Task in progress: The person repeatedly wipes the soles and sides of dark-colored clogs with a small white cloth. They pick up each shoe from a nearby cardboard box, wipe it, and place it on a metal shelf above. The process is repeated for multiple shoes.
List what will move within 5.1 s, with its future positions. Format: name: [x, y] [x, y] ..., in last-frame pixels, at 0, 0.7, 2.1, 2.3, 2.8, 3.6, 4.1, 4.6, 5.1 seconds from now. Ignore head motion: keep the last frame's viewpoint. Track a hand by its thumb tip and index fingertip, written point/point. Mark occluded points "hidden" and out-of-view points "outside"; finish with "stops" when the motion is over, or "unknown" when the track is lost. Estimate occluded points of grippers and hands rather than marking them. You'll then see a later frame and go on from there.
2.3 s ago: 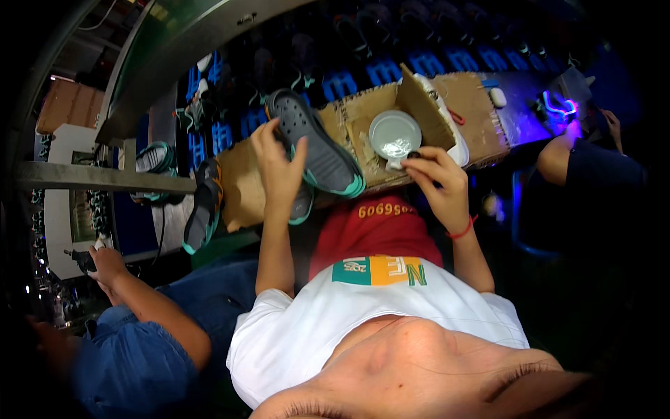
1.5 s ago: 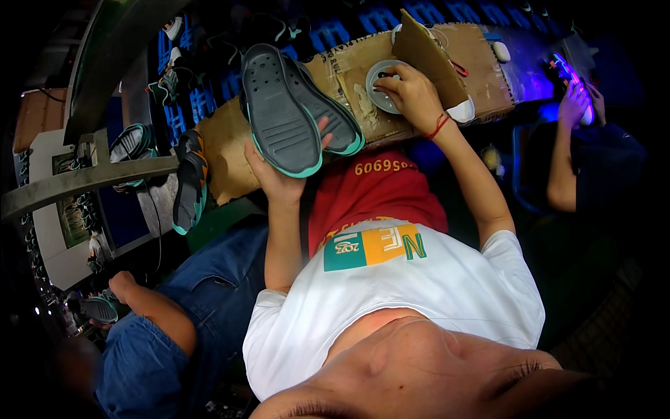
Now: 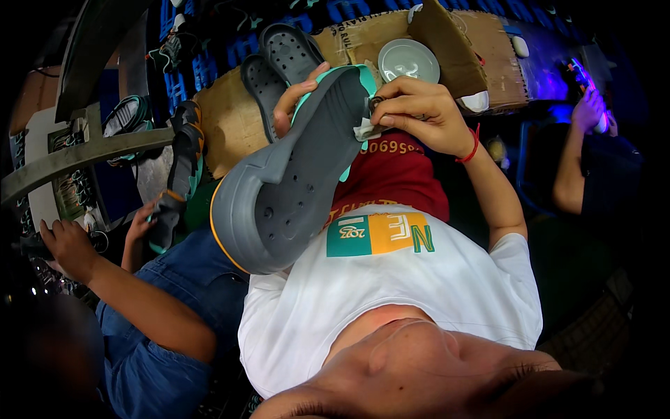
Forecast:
small white wiping cloth on a clip: [365, 129] [365, 155] [406, 65] [404, 60] [398, 60] [381, 105] [383, 120] [379, 95] [369, 82]
gray clog sole with teal trim: [300, 170] [325, 157] hidden hidden hidden hidden hidden hidden hidden
gray clog sole with teal trim: [263, 94] [263, 94] [275, 102] [275, 108] [272, 139] [306, 109] [273, 144] [307, 101] [335, 105]
left hand: [257, 116]/[314, 82] [344, 112]/[304, 77] [275, 142]/[254, 130] [262, 151]/[249, 133] [243, 158]/[280, 135] [355, 161]/[319, 86] [364, 163]/[285, 81] [367, 162]/[321, 87] [363, 169]/[334, 89]
right hand: [386, 122]/[377, 118] [388, 145]/[380, 141] [409, 76]/[404, 69] [405, 65]/[401, 61] [397, 64]/[396, 58] [395, 105]/[387, 98] [400, 117]/[394, 111] [400, 93]/[392, 88] [391, 86]/[384, 75]

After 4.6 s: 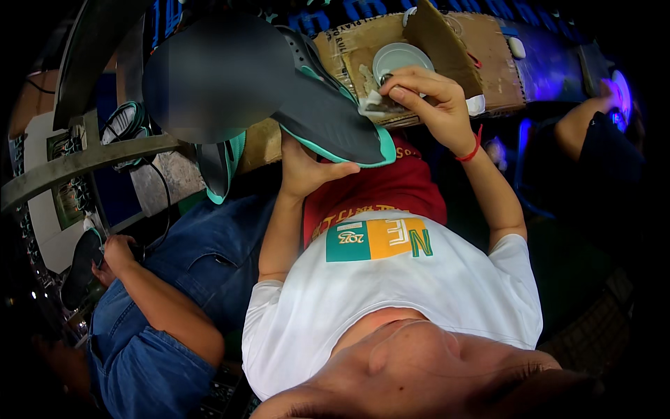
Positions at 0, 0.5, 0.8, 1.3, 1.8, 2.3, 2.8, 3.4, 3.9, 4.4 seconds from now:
small white wiping cloth on a clip: [372, 102] [360, 89] [358, 71] [570, 131] [471, 130] [400, 79] [396, 68] [377, 107] [378, 116] [367, 132]
gray clog sole with teal trim: [298, 110] [326, 115] [339, 121] hidden hidden hidden hidden hidden hidden hidden
gray clog sole with teal trim: [312, 63] [312, 63] [312, 63] [312, 63] [312, 63] [311, 82] [295, 90] [276, 102] [269, 143] [307, 162]
left hand: [361, 170]/[313, 95] [357, 177]/[327, 96] [364, 188]/[341, 100] unknown
right hand: [393, 99]/[385, 95] [384, 93]/[376, 82] [381, 81]/[372, 72] [586, 150]/[583, 140] [490, 136]/[491, 127] [403, 88]/[397, 79] [395, 74]/[392, 68] [388, 107]/[382, 96] [395, 112]/[389, 106] [389, 125]/[379, 120]

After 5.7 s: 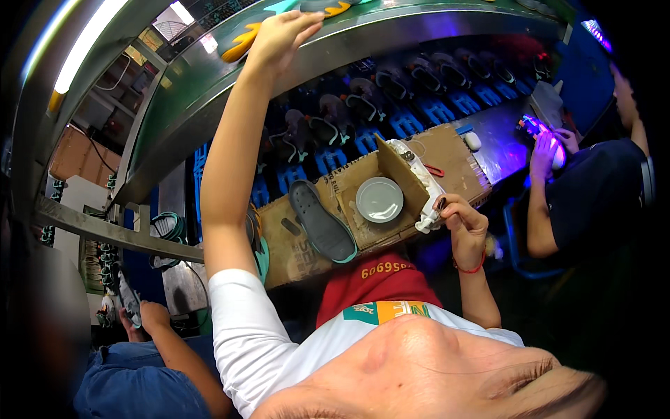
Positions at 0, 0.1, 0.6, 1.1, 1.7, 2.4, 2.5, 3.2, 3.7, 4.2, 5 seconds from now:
small white wiping cloth on a clip: [428, 219] [421, 223] [413, 229] [411, 232] [380, 238] [367, 197] [365, 198] [365, 204] [366, 205] stops
gray clog sole with teal trim: [254, 35] [258, 26] [281, 20] [335, 2] hidden hidden hidden hidden hidden hidden hidden
gray clog sole with teal trim: [256, 243] [256, 243] [256, 243] [256, 243] [256, 243] [256, 243] [256, 243] [233, 255] [250, 252] [251, 255] [259, 246]
gray clog sole with teal trim: [251, 233] [251, 233] [251, 233] [251, 233] [251, 233] [251, 233] [251, 233] [252, 240] [233, 224] [267, 241] [279, 233]
left hand: [307, 19]/[290, 7] [261, 40]/[217, 15] [292, 39]/[245, 19] [343, 14]/outside [335, 59]/[301, 17] [319, 254]/[297, 240] [311, 257]/[311, 246] [244, 285]/[225, 287] [265, 281]/[260, 277] [254, 268]/[247, 272] [261, 263]/[260, 261]
right hand: [445, 216]/[440, 216] [438, 220]/[432, 218] [428, 224]/[423, 222] [426, 228]/[422, 225] [396, 235]/[392, 230] [368, 200]/[365, 196] [368, 201]/[365, 197] [369, 205]/[366, 199] [369, 207]/[368, 202] [371, 207]/[368, 201] [376, 204]/[373, 199]

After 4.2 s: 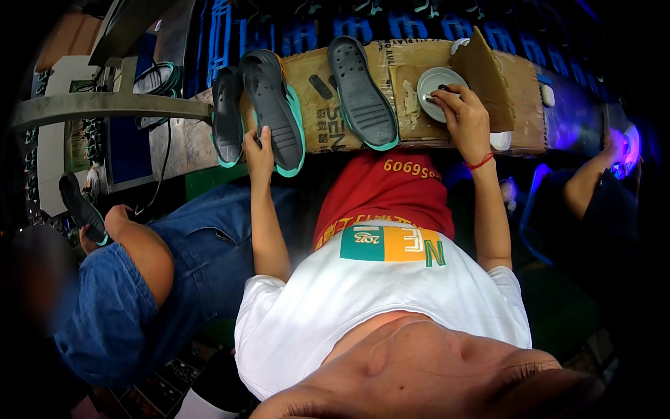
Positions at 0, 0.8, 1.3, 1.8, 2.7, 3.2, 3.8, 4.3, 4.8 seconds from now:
small white wiping cloth on a clip: [433, 95] [439, 97] [441, 100] [439, 100] [439, 96] [434, 86] [427, 112] [410, 116] [418, 137]
gray clog sole with teal trim: [273, 113] [287, 107] [368, 104] [364, 89] [356, 80] [355, 82] [333, 79] [331, 84] [320, 141]
gray clog sole with teal trim: [290, 96] [313, 90] [394, 114] [395, 108] [382, 45] stops
gray clog sole with teal trim: [227, 116] [227, 116] [227, 116] [227, 116] [298, 106] [309, 111] stops
left hand: [265, 126]/[255, 129] [279, 123]/[276, 120] [344, 115]/[336, 113] [343, 101]/[328, 95] [276, 114]/[268, 118] [340, 118]/[339, 103] [382, 150]/[376, 97] [380, 155]/[370, 83] [382, 146]/[372, 77]
right hand: [438, 101]/[437, 93] [445, 101]/[444, 94] [445, 106]/[445, 99] [444, 106]/[443, 98] [445, 103]/[444, 95] [435, 91]/[433, 85] [443, 114]/[437, 107] [429, 125]/[424, 115] [435, 136]/[427, 130]

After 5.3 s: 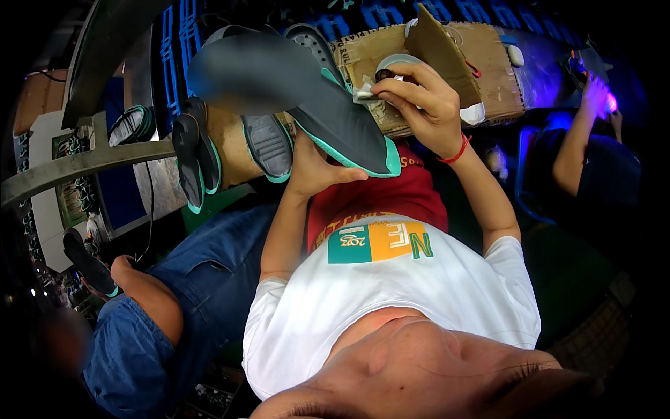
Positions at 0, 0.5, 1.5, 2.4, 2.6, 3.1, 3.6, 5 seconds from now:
small white wiping cloth on a clip: [364, 93] [364, 70] [522, 124] [534, 107] [519, 117] [472, 80] [466, 88] [466, 88]
gray clog sole with teal trim: [309, 105] [328, 98] hidden hidden hidden hidden hidden hidden
left hand: [366, 178]/[333, 105] [373, 193]/[348, 100] unknown
right hand: [385, 98]/[380, 89] [388, 76]/[379, 66] [525, 127]/[523, 119] [535, 118]/[533, 113] [519, 121]/[519, 114] [476, 78]/[478, 78] unknown

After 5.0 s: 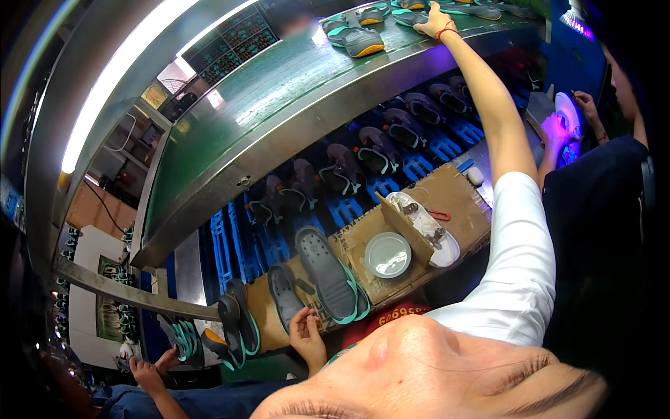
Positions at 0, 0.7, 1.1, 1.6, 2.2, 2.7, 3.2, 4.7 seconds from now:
small white wiping cloth on a clip: [437, 237] [437, 237] [437, 237] [426, 230] [407, 218] [376, 253] [374, 264] [344, 278]
gray clog sole with teal trim: [327, 274] [327, 274] [327, 274] [327, 274] [327, 274] [316, 275] [292, 289] [300, 286]
left hand: [310, 317]/[306, 310] [311, 313]/[309, 306] [313, 321]/[309, 313] [328, 321]/[325, 313] [333, 302]/[321, 295] [297, 283]/[327, 269] [342, 313]/[322, 280] [364, 326]/[320, 282]
right hand: [413, 27]/[435, 3] [396, 28]/[417, 6] [391, 24]/[402, 5] [443, 227]/[447, 218] [436, 212]/[433, 206] [381, 256]/[375, 253] [382, 254]/[379, 251] [359, 273]/[350, 269]

